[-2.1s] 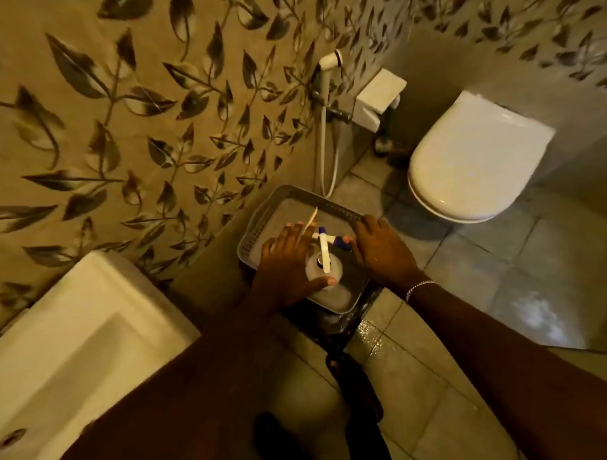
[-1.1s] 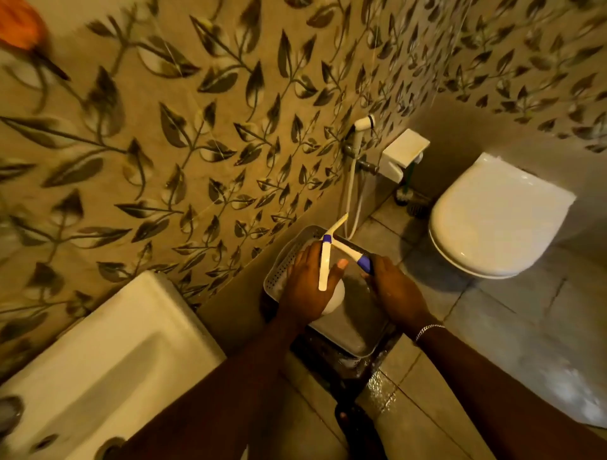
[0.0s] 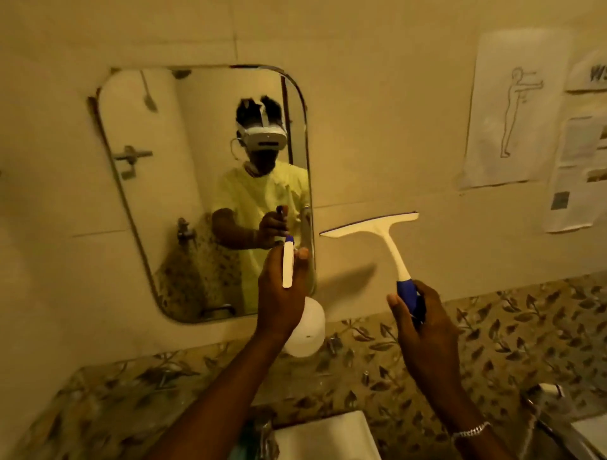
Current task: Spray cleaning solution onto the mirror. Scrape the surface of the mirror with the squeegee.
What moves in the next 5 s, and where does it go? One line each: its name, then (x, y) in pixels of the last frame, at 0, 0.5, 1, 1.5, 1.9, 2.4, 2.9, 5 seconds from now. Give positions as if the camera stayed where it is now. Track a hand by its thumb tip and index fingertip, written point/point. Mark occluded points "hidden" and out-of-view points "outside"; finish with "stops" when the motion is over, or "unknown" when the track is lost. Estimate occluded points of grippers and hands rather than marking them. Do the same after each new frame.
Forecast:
white spray bottle with blue nozzle: (299, 305) (153, 255) (230, 254) (180, 329) (213, 339) (199, 389) (223, 402) (93, 325)
white squeegee with blue handle: (399, 266) (304, 201) (341, 173) (324, 208) (336, 214) (323, 236) (333, 247) (195, 128)
left hand: (304, 253)/(299, 246) (142, 179)/(152, 185) (249, 187)/(246, 187) (179, 258)/(187, 270) (237, 269)/(237, 284) (207, 326)/(209, 332) (262, 336)/(258, 350) (93, 264)/(119, 267)
right hand: (395, 297)/(400, 285) (302, 224)/(296, 226) (337, 199)/(327, 202) (323, 227)/(312, 229) (334, 233)/(324, 234) (322, 255)/(313, 256) (333, 268)/(320, 258) (192, 146)/(187, 157)

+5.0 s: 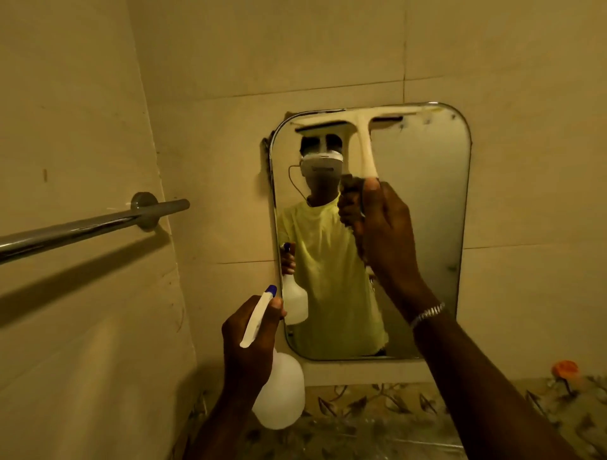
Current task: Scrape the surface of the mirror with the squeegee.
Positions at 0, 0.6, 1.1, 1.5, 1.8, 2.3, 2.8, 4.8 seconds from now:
white spray bottle with blue nozzle: (273, 365) (286, 376) (288, 394) (300, 378) (310, 371) (321, 359) (304, 354) hidden
white squeegee with blue handle: (369, 166) (371, 316) (398, 384) (366, 151) (434, 192) (442, 391) (472, 284) hidden
left hand: (273, 300)/(282, 302) (288, 316)/(294, 318) (290, 327)/(296, 333) (302, 317)/(305, 317) (312, 316)/(315, 312) (322, 303)/(326, 301) (306, 288)/(309, 288) unknown
right hand: (372, 184)/(354, 194) (373, 335)/(363, 349) (400, 392)/(383, 407) (378, 162)/(370, 183) (438, 208)/(421, 224) (443, 410)/(426, 416) (471, 298)/(442, 321) unknown

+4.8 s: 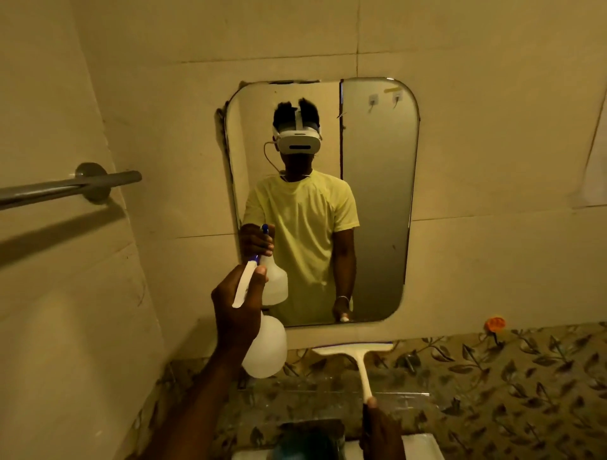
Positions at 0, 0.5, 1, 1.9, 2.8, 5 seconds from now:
white spray bottle with blue nozzle: hidden hidden hidden (275, 301) (249, 302) (192, 314)
white squeegee with blue handle: hidden hidden hidden (396, 295) (324, 132) (317, 288)

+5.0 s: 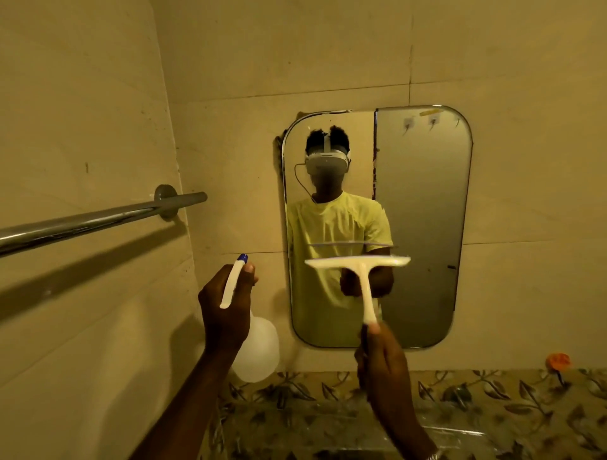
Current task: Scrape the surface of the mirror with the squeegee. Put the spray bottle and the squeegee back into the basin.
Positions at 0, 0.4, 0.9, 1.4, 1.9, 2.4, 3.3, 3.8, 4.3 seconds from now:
white spray bottle with blue nozzle: (249, 327) (270, 324) (264, 333) (254, 324) (252, 339) (277, 339) (522, 388) outside outside
white squeegee with blue handle: (368, 308) (374, 160) (382, 404) (357, 147) (343, 415) (378, 316) outside outside outside
left hand: (244, 265)/(254, 269) (264, 265)/(271, 270) (260, 270)/(268, 275) (251, 262)/(258, 266) (249, 276)/(256, 282) (277, 272)/(280, 278) (533, 325)/(525, 335) outside outside
right hand: (367, 329)/(353, 343) (376, 171)/(362, 182) (376, 378)/(363, 397) (355, 156)/(340, 167) (356, 407)/(357, 400) (384, 329)/(370, 346) outside/(606, 371) outside outside

